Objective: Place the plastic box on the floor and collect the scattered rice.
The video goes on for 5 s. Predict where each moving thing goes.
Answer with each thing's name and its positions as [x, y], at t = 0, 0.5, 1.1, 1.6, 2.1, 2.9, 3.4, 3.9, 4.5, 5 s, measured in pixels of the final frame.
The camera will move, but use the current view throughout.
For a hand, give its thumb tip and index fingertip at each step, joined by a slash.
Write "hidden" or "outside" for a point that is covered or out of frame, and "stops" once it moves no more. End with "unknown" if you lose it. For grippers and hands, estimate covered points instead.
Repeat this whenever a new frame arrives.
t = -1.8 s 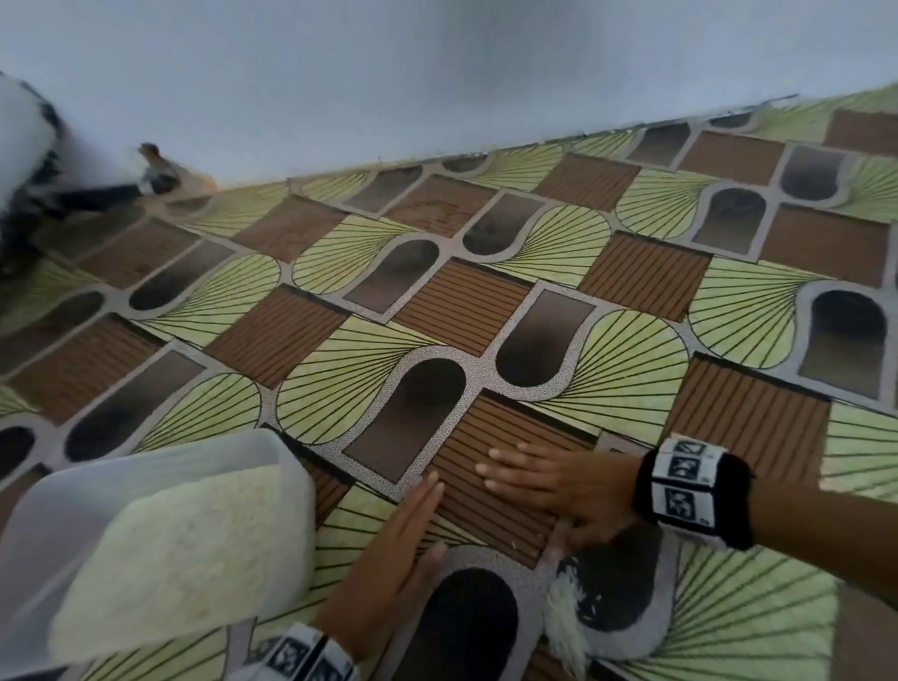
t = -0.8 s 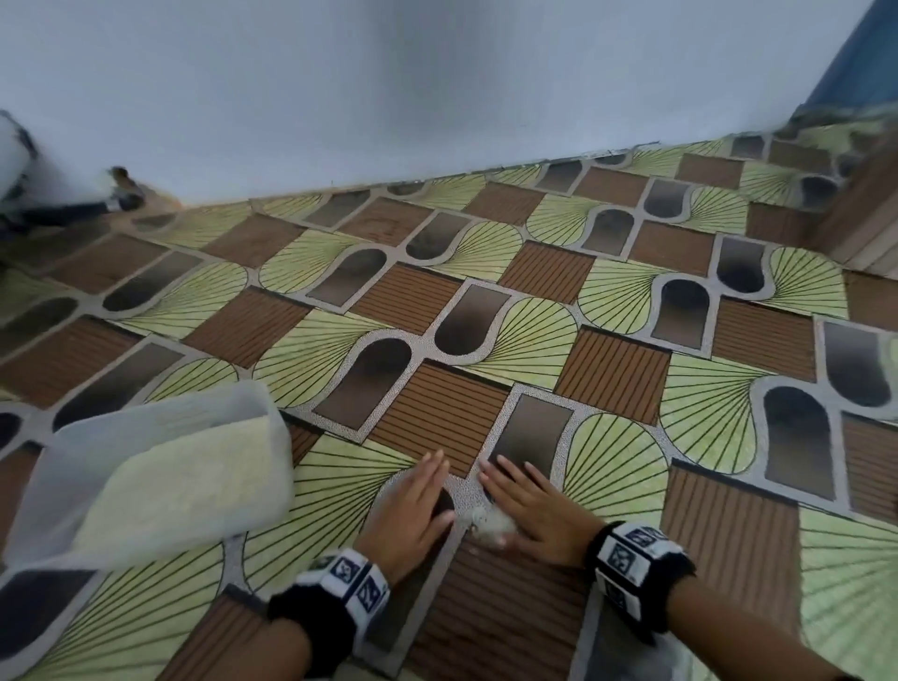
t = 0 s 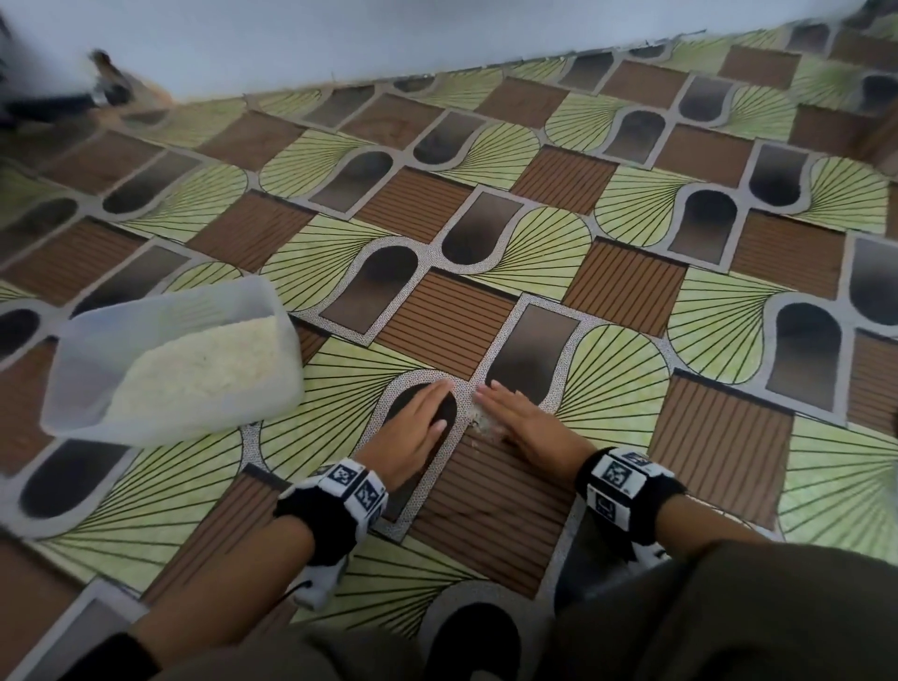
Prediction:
loose white rice grains: [485, 423] [488, 420] [509, 427] [513, 432] [486, 433] [486, 433] [486, 433] [486, 433] [482, 440] [478, 449]
left hand: [450, 413]/[449, 377] [443, 405]/[452, 384] [511, 454]/[500, 394] [502, 434]/[505, 440] [433, 368]/[438, 362] [161, 349]/[173, 342] [212, 349]/[222, 341] [450, 441]/[416, 424] [424, 432]/[403, 380] [417, 424]/[412, 385]
right hand: [485, 418]/[474, 391] [493, 449]/[480, 442] [529, 403]/[527, 390] [530, 415]/[526, 402] [479, 371]/[471, 357] [228, 330]/[208, 339] [256, 287]/[241, 294] [537, 475]/[578, 420] [472, 421]/[496, 344] [469, 436]/[453, 390]

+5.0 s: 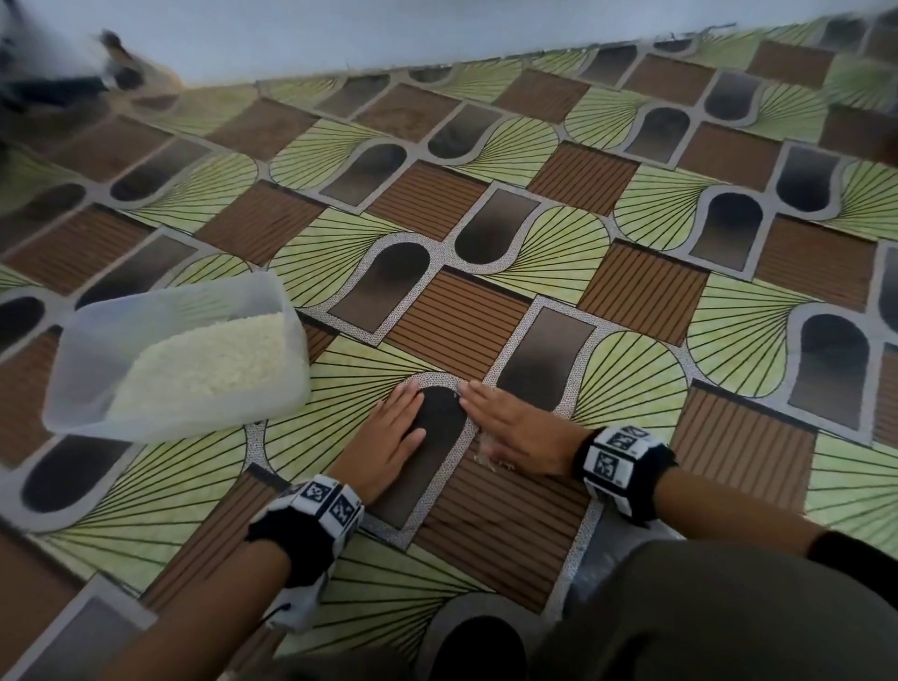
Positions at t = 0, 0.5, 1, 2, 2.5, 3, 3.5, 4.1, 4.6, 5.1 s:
loose white rice grains: [488, 458] [493, 453] [498, 447] [512, 451] [509, 450] [517, 448] [518, 452] [401, 326] [503, 450] [503, 450]
left hand: [427, 432]/[422, 388] [430, 427]/[424, 389] [470, 441]/[469, 405] [493, 479]/[487, 433] [530, 457]/[487, 422] [513, 456]/[523, 442] [516, 445]/[513, 451] [372, 344]/[371, 323] [167, 349]/[166, 342] [214, 340]/[228, 318]
right hand: [479, 444]/[463, 395] [488, 463]/[474, 456] [500, 422]/[495, 417] [544, 422]/[539, 409] [546, 423]/[543, 410] [546, 424]/[540, 410] [533, 435]/[529, 424] [392, 320]/[380, 303] [226, 296]/[207, 306] [292, 279]/[279, 285]

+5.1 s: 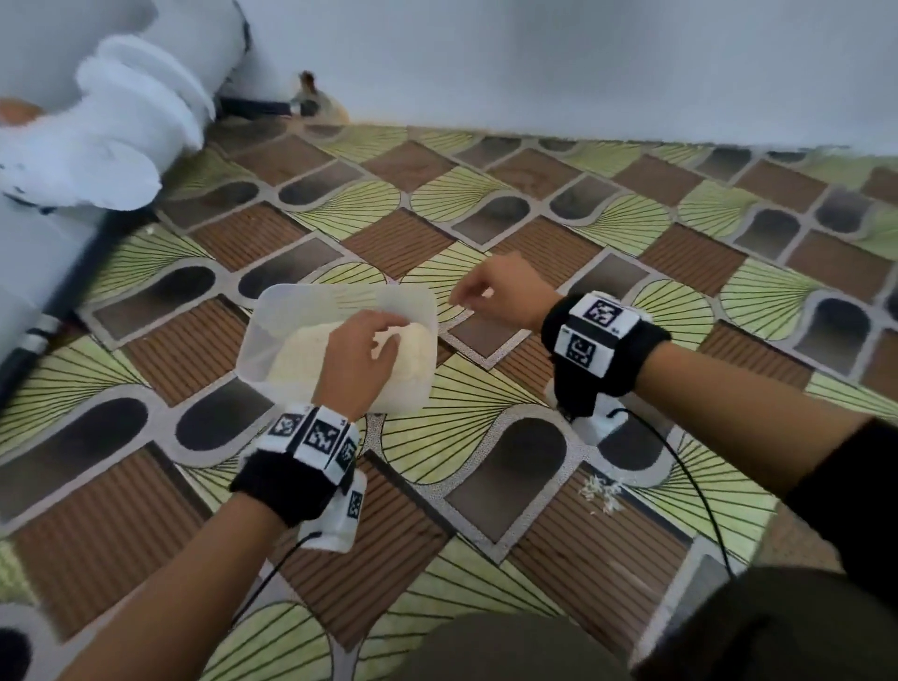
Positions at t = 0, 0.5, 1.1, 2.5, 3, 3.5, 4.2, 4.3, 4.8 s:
loose white rice grains: [600, 493] [600, 493] [600, 496] [614, 506] [612, 515] [612, 515] [532, 369] [482, 335] [616, 509]
left hand: [394, 334]/[408, 319] [594, 493]/[590, 442] [580, 480]/[580, 438] [638, 527]/[628, 475] [617, 531]/[624, 521] [625, 528]/[626, 523] [538, 378]/[542, 363] [481, 343]/[482, 328] [332, 339]/[339, 327]
right hand: [465, 297]/[450, 300] [626, 488]/[631, 458] [593, 521]/[607, 456] [664, 486]/[654, 469] [679, 486]/[667, 469] [662, 497]/[650, 479] [579, 369]/[567, 352] [519, 332]/[508, 317] [394, 322]/[377, 329]

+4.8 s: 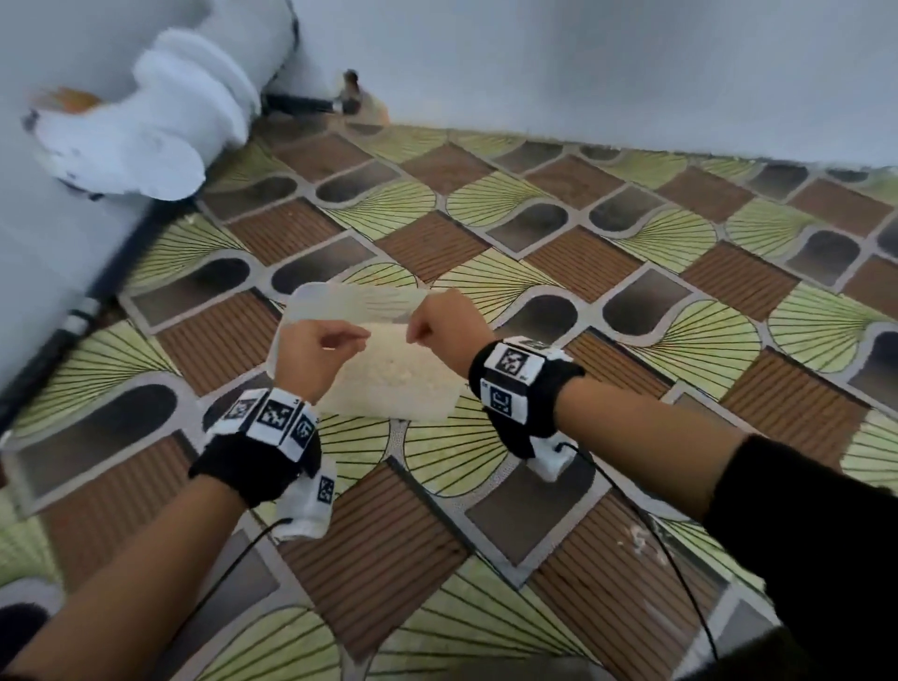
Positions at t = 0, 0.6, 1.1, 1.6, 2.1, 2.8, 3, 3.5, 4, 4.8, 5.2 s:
loose white rice grains: [644, 542] [644, 542] [644, 542] [644, 542] [638, 544] [647, 551] [656, 546] [671, 553] [668, 556] [678, 560] [661, 554]
left hand: [362, 342]/[370, 330] [538, 461]/[572, 445] [636, 560]/[604, 514] [626, 547]/[605, 480] [610, 540]/[603, 480] [612, 538]/[613, 508] [621, 565]/[609, 503] [670, 568]/[672, 515] [654, 575]/[683, 546] [669, 559]/[660, 565] [656, 485]/[654, 493]
right hand: [426, 328]/[408, 335] [632, 445]/[622, 394] [662, 582]/[695, 534] [660, 563]/[668, 525] [637, 559]/[625, 534] [653, 540]/[639, 532] [677, 542]/[681, 529] [721, 541]/[725, 523] [726, 545]/[728, 525] [718, 544]/[720, 527] [720, 527]/[714, 504]

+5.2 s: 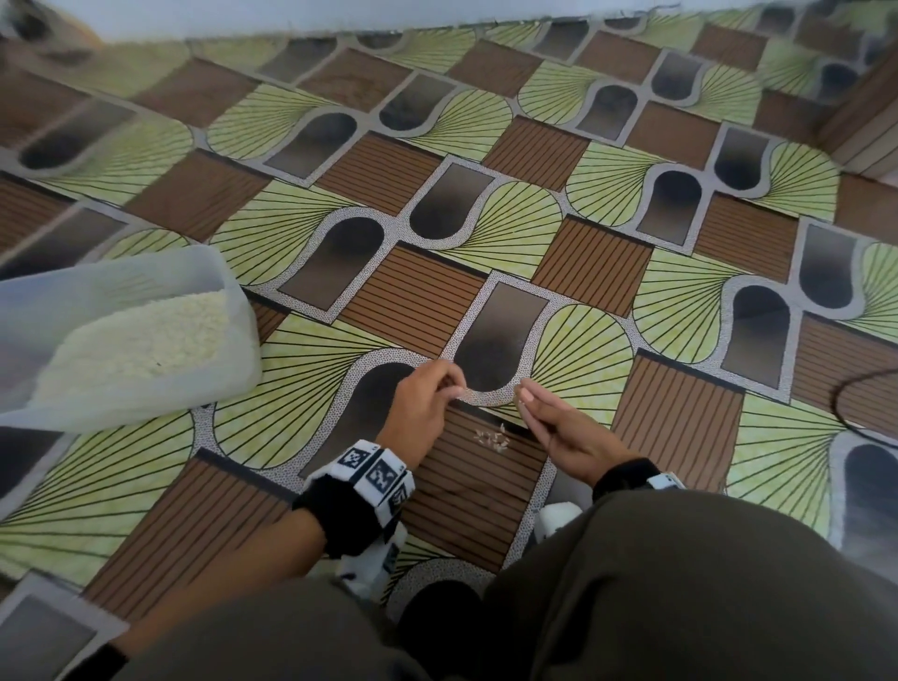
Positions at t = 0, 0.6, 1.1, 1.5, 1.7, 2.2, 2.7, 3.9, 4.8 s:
loose white rice grains: [491, 440] [491, 440] [491, 440] [491, 440] [491, 440] [494, 440] [487, 443] [498, 445] [518, 434]
left hand: [460, 381]/[462, 389] [109, 288]/[106, 281] [67, 337]/[102, 326] [244, 353]/[275, 331] [394, 409]/[419, 386] [479, 477]/[483, 435] [442, 452]/[431, 390] [469, 481]/[479, 434] [500, 448]/[497, 456]
right hand: [524, 398]/[516, 380] [148, 272]/[143, 260] [163, 295]/[150, 301] [339, 293]/[321, 291] [474, 375]/[458, 367] [488, 470]/[507, 421] [484, 441]/[472, 427] [521, 427]/[520, 415] [535, 426]/[534, 411]

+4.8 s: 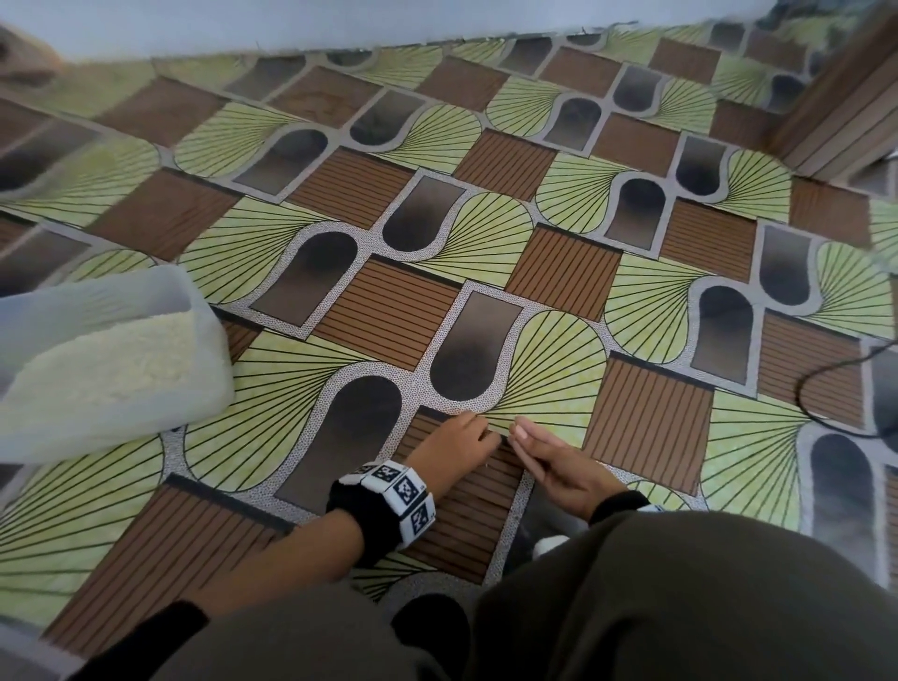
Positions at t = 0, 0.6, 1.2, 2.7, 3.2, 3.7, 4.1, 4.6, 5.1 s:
loose white rice grains: [498, 442] [472, 454] [472, 454] hidden hidden hidden [476, 463] [477, 461] [485, 458]
left hand: [480, 457]/[478, 465] [380, 367]/[382, 367] [19, 345]/[33, 334] [461, 496]/[464, 448] [422, 467]/[409, 408] [416, 455]/[410, 410] [424, 459]/[412, 409] [447, 471]/[447, 456] [473, 463]/[487, 445]
right hand: [514, 433]/[512, 419] [425, 366]/[413, 349] [97, 307]/[84, 314] [467, 495]/[482, 436] [465, 470]/[458, 451] [466, 473]/[460, 465] [476, 462]/[467, 467] [486, 453]/[484, 448] [525, 441]/[523, 431]

